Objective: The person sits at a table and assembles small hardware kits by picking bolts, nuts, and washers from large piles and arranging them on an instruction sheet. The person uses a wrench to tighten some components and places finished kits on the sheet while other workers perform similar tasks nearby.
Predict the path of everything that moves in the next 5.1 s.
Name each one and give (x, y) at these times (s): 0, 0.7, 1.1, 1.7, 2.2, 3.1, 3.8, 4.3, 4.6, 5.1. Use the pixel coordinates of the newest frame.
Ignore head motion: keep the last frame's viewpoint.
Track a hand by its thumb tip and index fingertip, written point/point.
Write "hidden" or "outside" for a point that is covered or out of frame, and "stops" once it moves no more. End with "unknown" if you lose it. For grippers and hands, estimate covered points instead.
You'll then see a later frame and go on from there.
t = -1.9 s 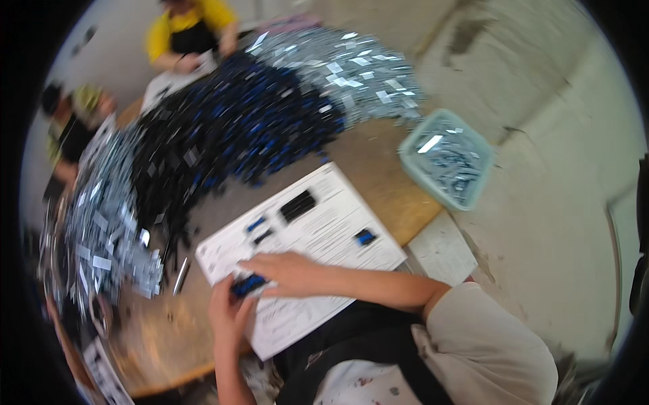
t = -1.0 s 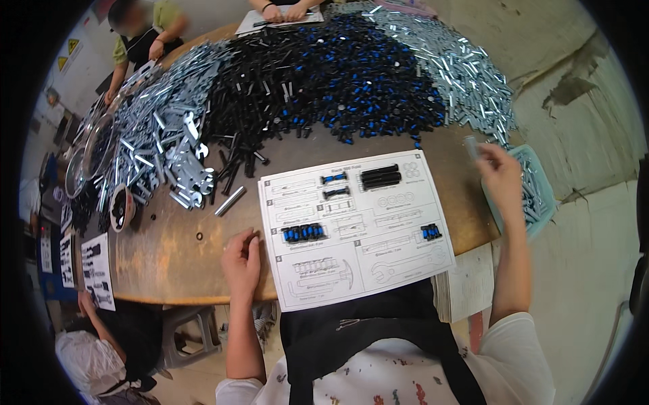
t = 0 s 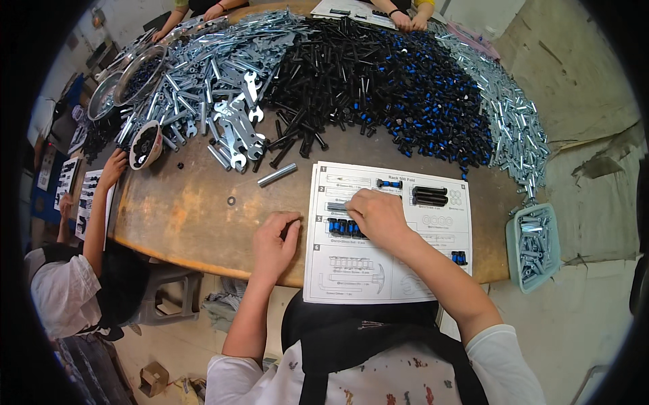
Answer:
bunch of short silver sleeves: hidden hidden hidden hidden (469, 182) (396, 234) hidden hidden hidden hidden
bunch of silver sleeves: hidden hidden hidden hidden hidden hidden hidden (467, 180) (446, 239) (438, 238)
left hand: (296, 224)/(297, 217) (242, 178)/(245, 175) (235, 184)/(236, 178) (225, 181)/(225, 176) (236, 167)/(236, 162) (381, 246)/(394, 227) (396, 248)/(390, 235) (401, 244)/(396, 231) (415, 246)/(416, 235) (407, 241)/(410, 227)
right hand: (351, 210)/(352, 212) (468, 161)/(462, 153) (514, 174)/(513, 170) (500, 168)/(504, 166) (470, 191)/(465, 183) (411, 251)/(415, 251) (488, 159)/(494, 167) (472, 188)/(471, 182) (447, 247)/(449, 240) (497, 163)/(501, 164)

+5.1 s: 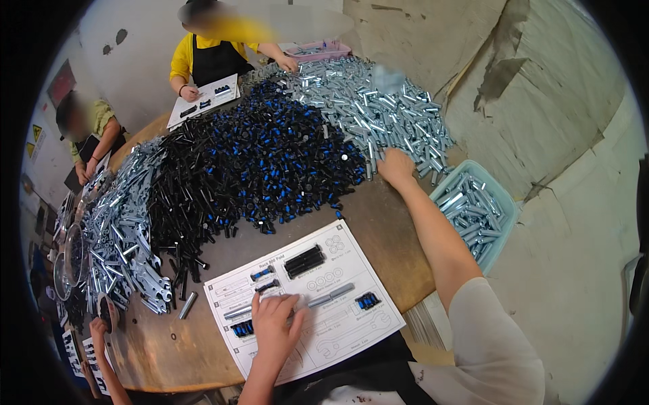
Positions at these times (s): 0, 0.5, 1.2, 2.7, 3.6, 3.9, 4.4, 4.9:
bunch of silver sleeves: hidden hidden (327, 273) (326, 296) stops
silver open-ended wrench: hidden hidden hidden hidden hidden hidden (131, 303) (262, 277)
left hand: (302, 312)/(297, 300) (262, 340)/(260, 333) (255, 345)/(254, 339) (317, 309)/(313, 298) (159, 283)/(149, 293) (156, 274)/(155, 283) (125, 297)/(126, 294) (179, 290)/(180, 278)
right hand: (379, 162)/(386, 159) (395, 150)/(401, 144) (340, 278)/(336, 268) (347, 291)/(341, 285) (349, 276)/(345, 271) (317, 293)/(310, 288) (259, 319)/(252, 314) (274, 294)/(251, 271)

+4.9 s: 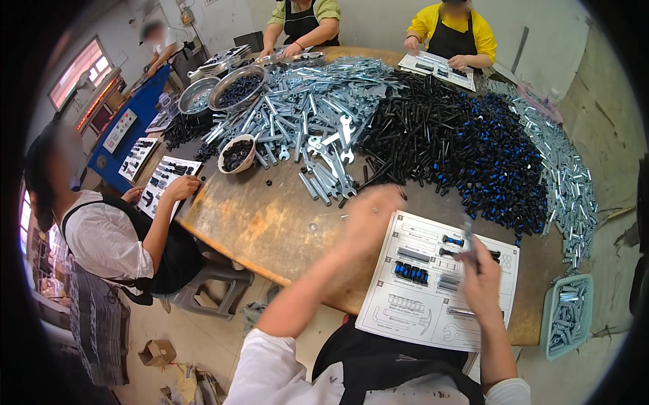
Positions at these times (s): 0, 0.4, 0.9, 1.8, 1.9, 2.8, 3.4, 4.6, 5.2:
printed kit instruction sheet: (441, 286) (441, 286) (441, 286) (441, 286) (441, 286) (441, 286) (441, 286) (383, 294) (357, 295)
row of blue-tipped bolts: (412, 272) (412, 272) (412, 272) (412, 272) (412, 272) (412, 272) (412, 272) (335, 285) (307, 279)
long silver sleeves: (414, 254) (414, 254) (414, 254) (414, 254) (414, 254) (414, 254) (414, 254) (335, 265) (308, 260)
bunch of short silver sleeves: (448, 282) (448, 282) (448, 282) (448, 282) (448, 282) (448, 282) (448, 282) (378, 290) (347, 287)
bunch of silver sleeves: (461, 313) (461, 313) (461, 313) (461, 313) (461, 313) (461, 313) (461, 313) (404, 317) (374, 316)
bunch of silver sleeves: (479, 293) (479, 293) (479, 293) (479, 293) (479, 293) (479, 293) (479, 293) (422, 297) (394, 297)
silver open-ended wrench: (472, 245) (516, 288) (513, 298) (463, 334) (475, 332) (466, 336) (467, 335) (416, 341) (387, 342)
silver open-ended wrench: hidden hidden (291, 148) (443, 299) (477, 331) (467, 335) (468, 334) (416, 339) (387, 340)
left hand: (387, 198)/(386, 189) (316, 165)/(303, 172) (306, 165)/(298, 165) (457, 303)/(462, 297) (472, 335)/(476, 331) (441, 342)/(445, 323) (442, 345)/(443, 325) (321, 345)/(329, 345) (271, 329)/(273, 318)
right hand: (464, 263)/(469, 235) (504, 302)/(509, 286) (503, 307)/(507, 294) (478, 344)/(483, 332) (490, 344)/(493, 335) (480, 344)/(486, 336) (509, 325)/(514, 313) (471, 241)/(466, 233) (444, 251)/(442, 240)

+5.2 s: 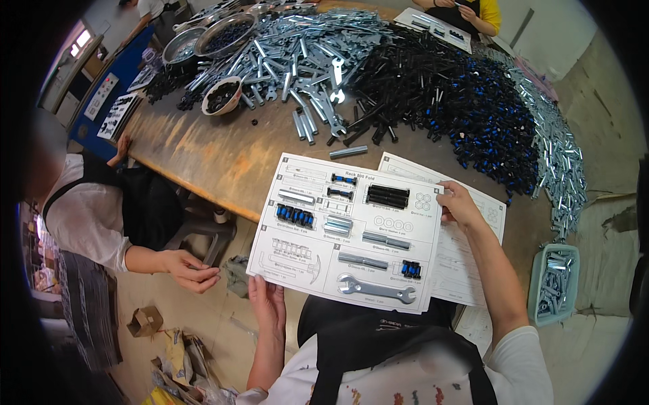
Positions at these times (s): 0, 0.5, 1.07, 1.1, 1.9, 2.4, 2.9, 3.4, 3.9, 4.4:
printed kit instruction sheet: (349, 234) (311, 223) (220, 197) (217, 195) (159, 139) stops
printed kit instruction sheet: hidden (407, 259) (348, 235) (349, 235) (426, 230) (429, 236) stops
row of blue-tipped bolts: (295, 216) (258, 202) (193, 171) (191, 171) hidden hidden hidden hidden hidden hidden
long silver sleeves: (297, 196) (261, 183) (198, 158) (197, 156) hidden hidden hidden hidden hidden hidden
bunch of short silver sleeves: (338, 226) (296, 210) (211, 181) (209, 179) hidden hidden hidden hidden hidden hidden
bunch of silver sleeves: (364, 261) (320, 247) (217, 214) (215, 212) hidden hidden hidden hidden hidden hidden
bunch of silver sleeves: (386, 241) (342, 228) (235, 201) (233, 199) hidden hidden hidden hidden hidden hidden
silver open-ended wrench: (377, 291) (333, 277) (220, 242) (217, 240) hidden hidden hidden hidden hidden hidden
silver open-ended wrench: (377, 289) (333, 275) (220, 241) (218, 239) hidden hidden hidden hidden hidden hidden
pair of long black bolts: hidden hidden hidden hidden hidden hidden (361, 103) (428, 152) (492, 213) (503, 197)
pair of long black bolts: hidden hidden hidden hidden hidden hidden hidden hidden (506, 195) (509, 211)
left hand: (256, 275)/(258, 264) (218, 261)/(228, 246) (229, 252)/(237, 238) (237, 256)/(245, 242) (333, 238)/(337, 224) (355, 155)/(347, 151) (356, 116)/(347, 114) (350, 136)/(343, 132) (459, 213)/(459, 208) (473, 202)/(473, 194)
right hand: (437, 198)/(435, 187) (403, 171)/(398, 174) (371, 168)/(377, 154) (381, 178)/(396, 153) (497, 246)/(504, 233) (477, 189)/(479, 172) (376, 142)/(390, 125) (388, 129)/(392, 125) (493, 209)/(492, 199) (499, 222)/(497, 213)

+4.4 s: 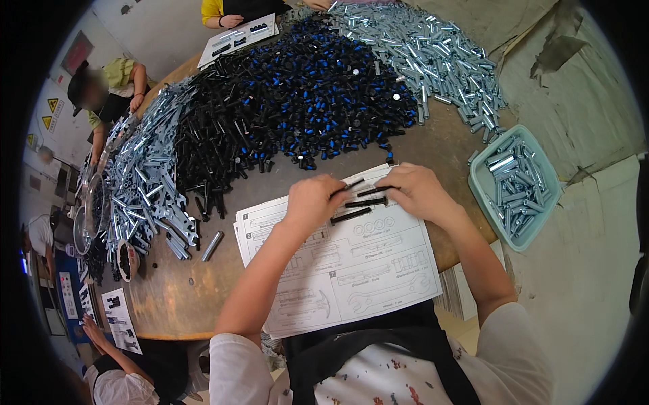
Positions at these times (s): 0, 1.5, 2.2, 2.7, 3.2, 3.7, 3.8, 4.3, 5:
pair of long black bolts: (349, 187) (354, 207) stops
pair of long black bolts: (374, 190) (352, 198) stops
short blue-tipped black bolt: hidden (390, 155) (412, 244) (414, 256) stops
left hand: (346, 195)/(342, 187) (362, 159)/(364, 150) (410, 269)/(418, 263) (325, 180)/(327, 169) (366, 215)/(365, 208) (391, 271)/(381, 246) (393, 270)/(388, 239) (407, 271)/(405, 241) (300, 257)/(286, 234)
right hand: (389, 192)/(380, 185) (385, 162)/(399, 155) (416, 241)/(415, 233) (418, 158)/(411, 145) (407, 174)/(406, 168) (399, 252)/(402, 249) (406, 257)/(406, 247) (419, 269)/(416, 253) (433, 252)/(436, 216)

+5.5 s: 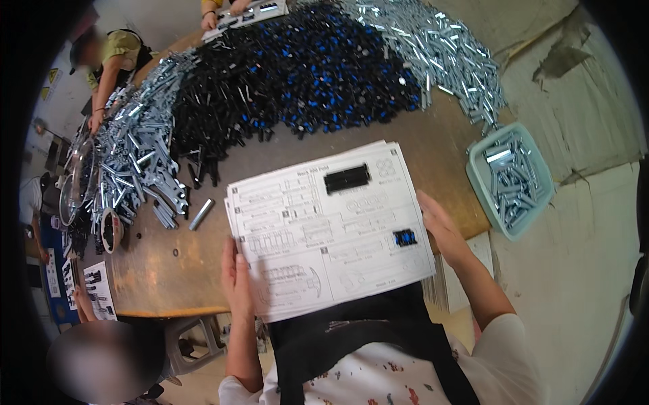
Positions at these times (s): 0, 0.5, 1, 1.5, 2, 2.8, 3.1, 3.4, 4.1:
blue-tipped black bolt: hidden hidden (282, 141) (289, 189) (290, 183) stops
blue-tipped black bolt: hidden hidden (331, 134) (308, 189) (311, 188) (304, 179) stops
blue-tipped black bolt: hidden hidden hidden hidden hidden (301, 138) (290, 197) (293, 207) (293, 199)
blue-tipped black bolt: hidden hidden hidden hidden hidden (312, 137) (318, 188) (314, 208) (310, 196)
left hand: (239, 256)/(228, 238) (305, 141)/(302, 123) (287, 148)/(288, 139) (295, 194)/(290, 176) (294, 188)/(293, 183) (304, 145)/(294, 140) (290, 203)/(292, 194) (295, 216)/(290, 209) (297, 202)/(295, 193)
right hand: (420, 214)/(416, 192) (350, 132)/(357, 123) (335, 139)/(339, 134) (314, 183)/(313, 174) (318, 191)/(317, 187) (318, 138)/(316, 132) (315, 192)/(321, 191) (319, 210)/(318, 202) (320, 194)/(318, 186)

